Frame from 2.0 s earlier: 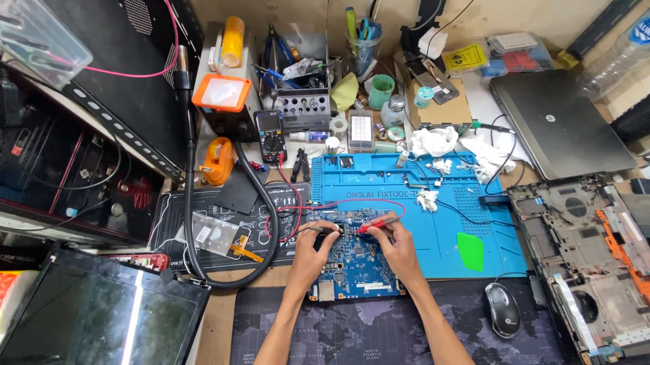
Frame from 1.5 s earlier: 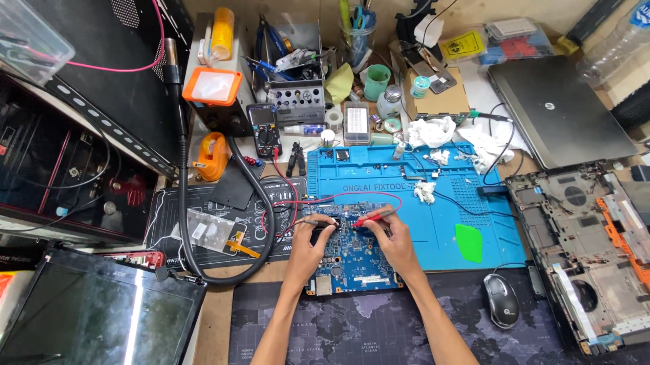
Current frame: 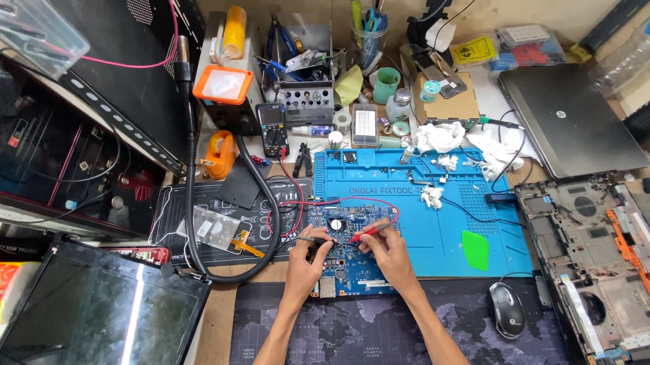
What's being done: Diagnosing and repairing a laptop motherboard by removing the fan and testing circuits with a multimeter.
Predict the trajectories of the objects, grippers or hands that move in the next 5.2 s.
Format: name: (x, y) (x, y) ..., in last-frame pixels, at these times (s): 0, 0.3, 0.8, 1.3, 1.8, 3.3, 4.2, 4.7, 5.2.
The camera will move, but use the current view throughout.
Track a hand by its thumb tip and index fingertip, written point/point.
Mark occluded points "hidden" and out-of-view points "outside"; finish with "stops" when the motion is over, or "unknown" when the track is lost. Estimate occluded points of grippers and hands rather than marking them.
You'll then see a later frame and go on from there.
red multimeter probe: (371, 229) (371, 229) (372, 231) (371, 230) (377, 227) (416, 234) (421, 236) (425, 246) (423, 247)
black multimeter probe: (317, 240) (315, 240) (310, 239) (285, 227) (288, 236) (290, 235) (292, 236) (378, 236) (378, 237)
left hand: (328, 244)/(331, 241) (329, 243)/(331, 243) (324, 242)/(326, 242) (293, 225)/(299, 225) (297, 236)/(303, 239) (298, 234)/(303, 239) (309, 236)/(312, 235) (387, 240)/(391, 241) (388, 239)/(391, 243)
right hand: (364, 235)/(360, 234) (365, 235)/(362, 234) (365, 236)/(364, 234) (367, 235)/(364, 233) (372, 231)/(369, 228) (409, 234)/(409, 234) (411, 238)/(413, 236) (414, 245)/(419, 244) (411, 246)/(416, 244)

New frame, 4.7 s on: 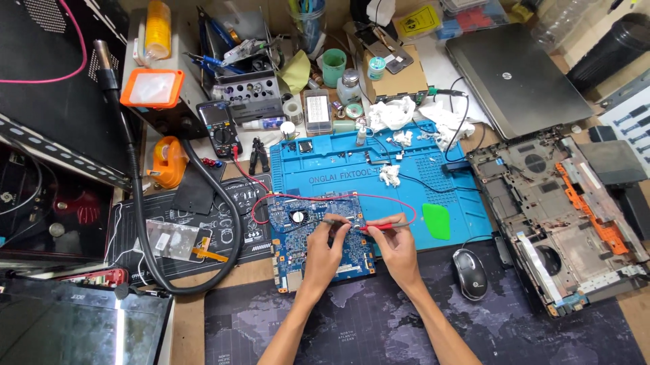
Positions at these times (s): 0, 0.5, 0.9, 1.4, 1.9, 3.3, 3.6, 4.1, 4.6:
red multimeter probe: (385, 226) (384, 226) (384, 227) (384, 228) (383, 225) (308, 233) stops
black multimeter probe: (336, 223) (337, 224) (337, 224) (336, 222) (334, 225) (265, 260) (270, 261) stops
left hand: (345, 225)/(350, 226) (347, 225)/(351, 228) (346, 225)/(350, 227) (348, 225)/(349, 230) (343, 229)/(347, 230) (277, 258)/(281, 254) stops
right hand: (374, 226)/(379, 224) (372, 228)/(377, 225) (372, 226)/(376, 226) (370, 229)/(370, 224) (371, 226)/(372, 225) (300, 237)/(300, 239) stops

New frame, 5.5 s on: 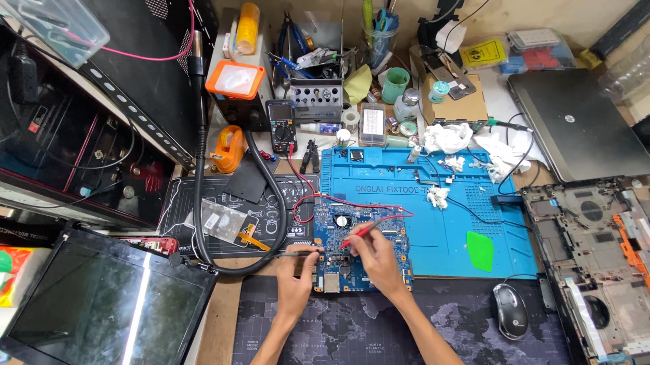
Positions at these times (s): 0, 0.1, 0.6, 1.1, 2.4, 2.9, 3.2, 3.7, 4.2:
red multimeter probe: (360, 234) (371, 229) (412, 243) (413, 237) (362, 239) (358, 233) stops
black multimeter probe: (301, 253) (291, 249) (297, 235) (300, 215) (313, 250) stops
blue laptop motherboard: (361, 247) (361, 247) (361, 247) (363, 236) stops
left hand: (315, 254)/(320, 251) (307, 251)/(309, 246) (310, 235)/(310, 235) (314, 214)/(315, 214) (324, 250)/(326, 246) stops
right hand: (351, 238)/(347, 238) (365, 232)/(358, 232) (412, 236)/(404, 255) (414, 226)/(406, 247) (355, 243)/(352, 240) (352, 237)/(349, 236) stops

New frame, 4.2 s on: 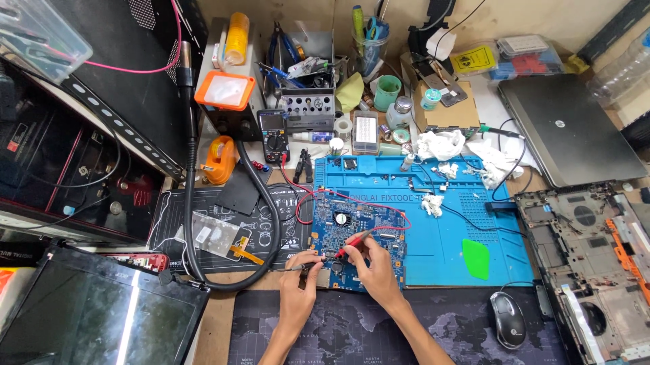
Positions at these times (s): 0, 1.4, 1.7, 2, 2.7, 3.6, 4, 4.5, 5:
red multimeter probe: (352, 243) (356, 243) (388, 223) (406, 208) (401, 203) (398, 204) (399, 204) (364, 219) (353, 246)
black multimeter probe: (308, 265) (305, 267) (297, 262) (324, 228) (357, 217) (356, 215) (351, 220) (339, 251) hidden
left hand: (318, 265)/(322, 260) (319, 265)/(322, 260) (309, 260)/(314, 253) (338, 230)/(340, 228) (372, 214)/(371, 217) (369, 214)/(370, 218) (363, 220)/(368, 220) (367, 250)/(356, 256) (361, 274)/(344, 256)
right hand: (348, 248)/(344, 244) (350, 248)/(347, 243) (382, 229)/(380, 225) (399, 211)/(397, 207) (398, 204)/(392, 202) (398, 203)/(392, 204) (401, 203)/(387, 204) (364, 230)/(365, 241) (368, 256)/(364, 260)

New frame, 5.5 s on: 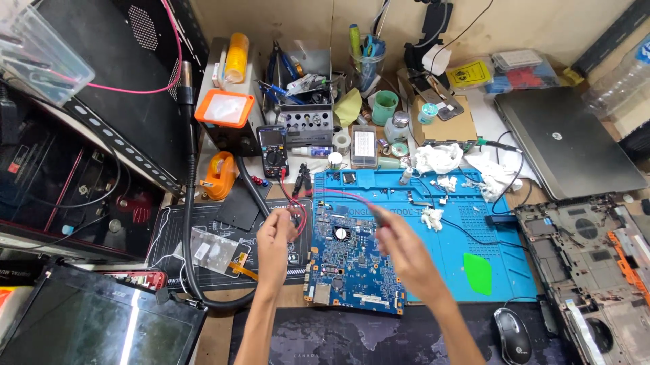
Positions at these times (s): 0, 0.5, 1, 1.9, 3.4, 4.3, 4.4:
red multimeter probe: (380, 221) (312, 206) (308, 191) (308, 208) stops
left hand: (285, 213)/(294, 226) (265, 187)/(270, 179) (287, 199)/(287, 196) (314, 251)/(321, 244) (307, 249)/(314, 245) (315, 255)/(319, 242) (315, 254)/(316, 238)
right hand: (380, 233)/(372, 204) (301, 213)/(323, 189) (298, 217)/(302, 192) (399, 247)/(400, 232) (410, 248)/(407, 239) stops

